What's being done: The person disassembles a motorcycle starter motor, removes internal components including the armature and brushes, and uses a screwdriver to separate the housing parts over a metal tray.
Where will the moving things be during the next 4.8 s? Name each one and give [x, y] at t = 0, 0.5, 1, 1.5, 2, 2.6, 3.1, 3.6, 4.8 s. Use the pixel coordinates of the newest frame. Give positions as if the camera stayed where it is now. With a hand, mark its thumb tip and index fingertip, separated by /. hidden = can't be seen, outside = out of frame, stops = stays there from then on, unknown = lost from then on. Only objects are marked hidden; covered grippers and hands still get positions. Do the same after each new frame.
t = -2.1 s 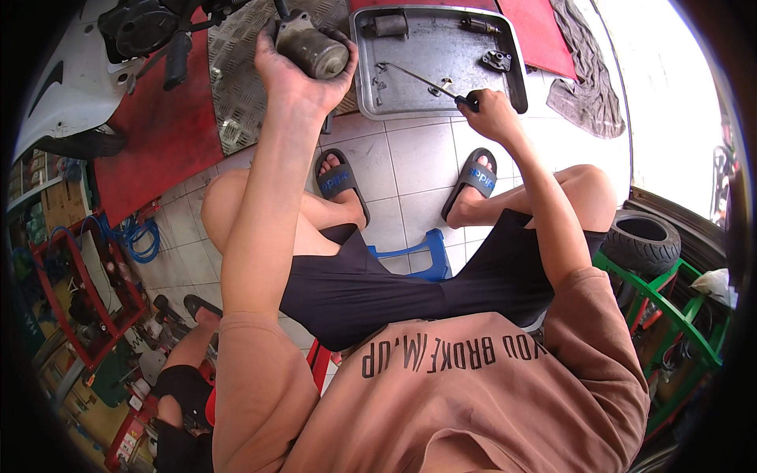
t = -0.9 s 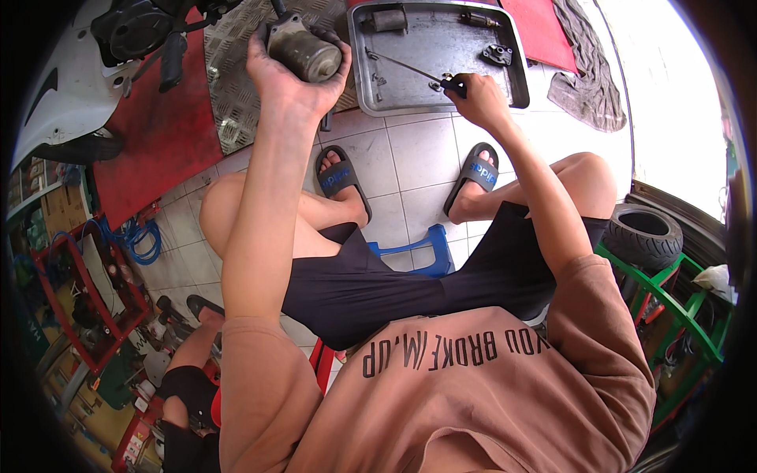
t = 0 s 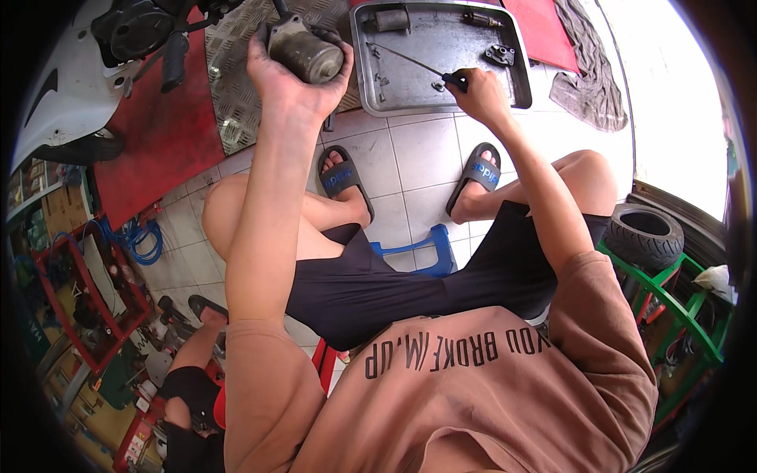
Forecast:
long screwdriver with blue and black handle: [432, 71] [431, 68] [436, 69] [434, 64] [422, 52] [430, 54] [430, 61] stops
right hand: [449, 85]/[453, 81] [449, 82]/[453, 77] [454, 83]/[459, 79] [450, 77]/[456, 74] [439, 65]/[445, 67] [449, 67]/[451, 65] [448, 74]/[451, 70] [443, 72]/[446, 70] [446, 76]/[450, 75]

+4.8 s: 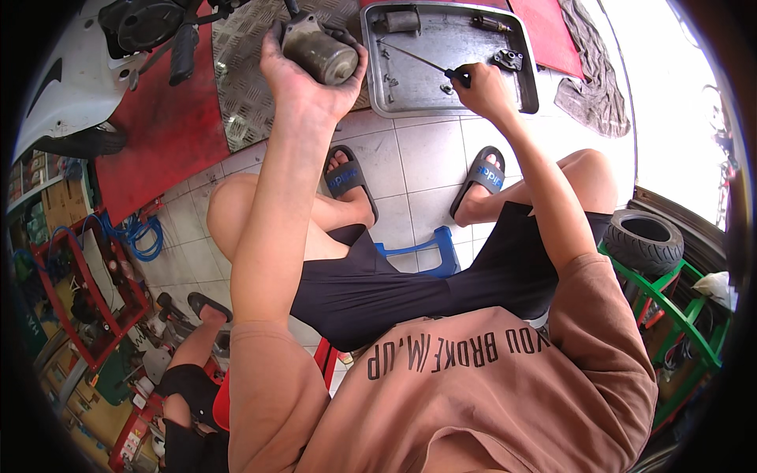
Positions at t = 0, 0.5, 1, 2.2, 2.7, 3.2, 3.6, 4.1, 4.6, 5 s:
grey metal starter motor: [321, 52] [321, 53] [322, 52] [320, 53] [325, 55] [312, 50] [279, 56] [299, 51] [413, 76] [443, 91]
long screwdriver with blue and black handle: [435, 66] [442, 69] [441, 69] [444, 66] [451, 67] [393, 26] [366, 37] [400, 37] [533, 18] [495, 35]
small dark screw: [383, 53] [383, 53] [383, 53] [383, 53] [383, 53] [383, 53] [393, 53] [410, 52] [434, 52] [445, 64]
left hand: [278, 28]/[317, 26] [278, 30]/[320, 26] [280, 29]/[321, 25] [279, 31]/[320, 27] [288, 32]/[325, 30] [267, 30]/[305, 24] [229, 44]/[266, 28] [249, 34]/[288, 22] [385, 27]/[417, 40] [431, 38]/[450, 56]
right hand: [454, 79]/[459, 78] [463, 83]/[467, 79] [462, 81]/[465, 79] [464, 81]/[468, 77] [471, 84]/[474, 77] [403, 57]/[408, 49] [395, 56]/[395, 52] [425, 52]/[427, 47] [444, 70]/[451, 57] [454, 77]/[460, 65]

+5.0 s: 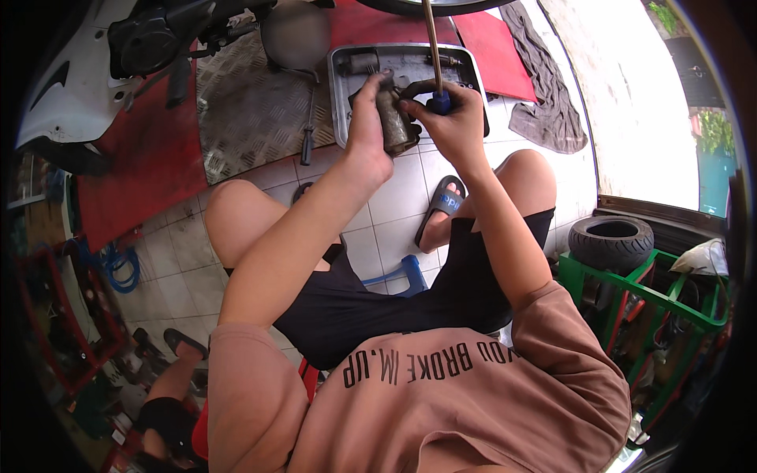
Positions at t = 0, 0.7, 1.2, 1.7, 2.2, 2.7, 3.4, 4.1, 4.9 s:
grey metal starter motor: [395, 118] [396, 123] [363, 105] [282, 87] [285, 86] [286, 86] [277, 81] [276, 79] [258, 59]
long screwdriver with blue and black handle: [436, 65] [427, 59] [415, 67] [364, 119] [362, 114] [362, 114] [362, 115] [363, 113] [414, 75]
small dark screw: [396, 95] [395, 98] [357, 81] hidden hidden hidden hidden hidden hidden
left hand: [384, 73]/[400, 88] [385, 78]/[405, 94] [345, 67]/[369, 81] [246, 61]/[275, 60] [246, 59]/[274, 58] [249, 57]/[274, 59] [236, 59]/[257, 56] [243, 52]/[261, 59] [261, 49]/[269, 64]
right hand: [404, 105]/[409, 94] [396, 105]/[410, 87] [413, 98]/[419, 105] [403, 151]/[406, 148] [401, 152]/[404, 147] [404, 151]/[405, 145] [404, 145]/[406, 148] [402, 148]/[405, 149] [452, 104]/[450, 105]

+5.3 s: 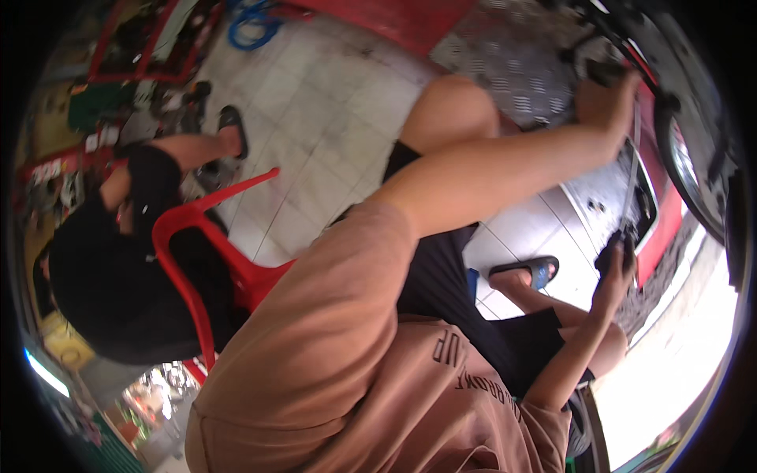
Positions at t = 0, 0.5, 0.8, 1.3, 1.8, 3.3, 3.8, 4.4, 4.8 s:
grey metal starter motor: [604, 74] [606, 103] [605, 109] stops
long screwdriver with blue and black handle: [627, 203] [614, 186] [608, 190] [607, 191] [610, 186] stops
left hand: [634, 77]/[608, 82] [613, 63]/[610, 75] [617, 69]/[614, 87] [622, 75]/[619, 90] [620, 74]/[613, 87] [614, 72]/[610, 88] stops
right hand: [623, 245]/[625, 242] [607, 244]/[605, 247] [600, 246]/[603, 248] [603, 245]/[600, 249] [607, 243]/[598, 245] [607, 243]/[610, 243] [599, 245]/[602, 246] [606, 242]/[600, 246] [614, 243]/[599, 243]

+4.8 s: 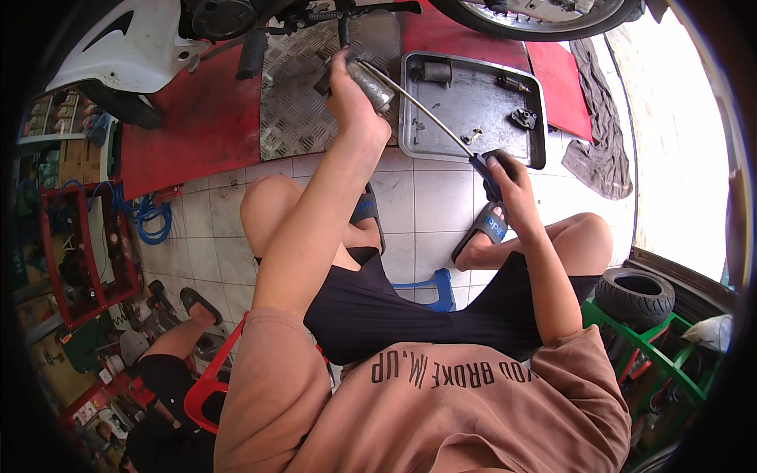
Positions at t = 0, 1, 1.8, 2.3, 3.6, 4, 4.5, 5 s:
grey metal starter motor: [368, 83] [369, 85] [363, 103] [338, 137] [398, 65] [377, 78] [373, 80] [379, 79]
long screwdriver with blue and black handle: [438, 123] [441, 126] [446, 147] [456, 188] [497, 121] [492, 124] stops
left hand: [339, 50]/[357, 58] [337, 52]/[356, 56] [327, 67]/[354, 69] [305, 85]/[333, 87] [377, 30]/[407, 52] [346, 39]/[387, 58] [339, 40]/[383, 58] [346, 40]/[392, 60]
right hand: [489, 157]/[482, 170] [487, 157]/[482, 168] [498, 190]/[499, 201] [502, 220]/[495, 226] [517, 131]/[524, 130] [510, 133]/[518, 131] stops

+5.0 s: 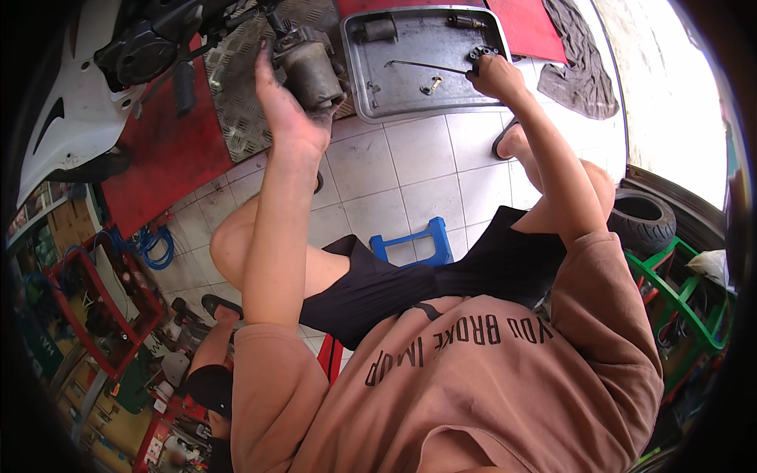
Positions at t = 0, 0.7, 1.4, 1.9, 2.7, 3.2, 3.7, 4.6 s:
grey metal starter motor: [307, 71] [310, 71] [311, 70] [308, 73] [307, 74] [312, 75] [309, 72] [292, 74]
long screwdriver with blue and black handle: [450, 70] [447, 73] [436, 79] [432, 76] [431, 76] [429, 77] [433, 74] [420, 62]
left hand: [261, 47]/[315, 46] [264, 46]/[316, 45] [262, 47]/[315, 45] [261, 49]/[311, 47] [260, 51]/[310, 48] [264, 50]/[312, 48] [265, 48]/[306, 45] [235, 77]/[275, 42]
right hand: [469, 75]/[479, 70] [467, 79]/[478, 72] [457, 84]/[468, 78] [451, 80]/[461, 76] [449, 80]/[460, 75] [446, 80]/[458, 74] [449, 79]/[466, 76] [473, 94]/[473, 100]

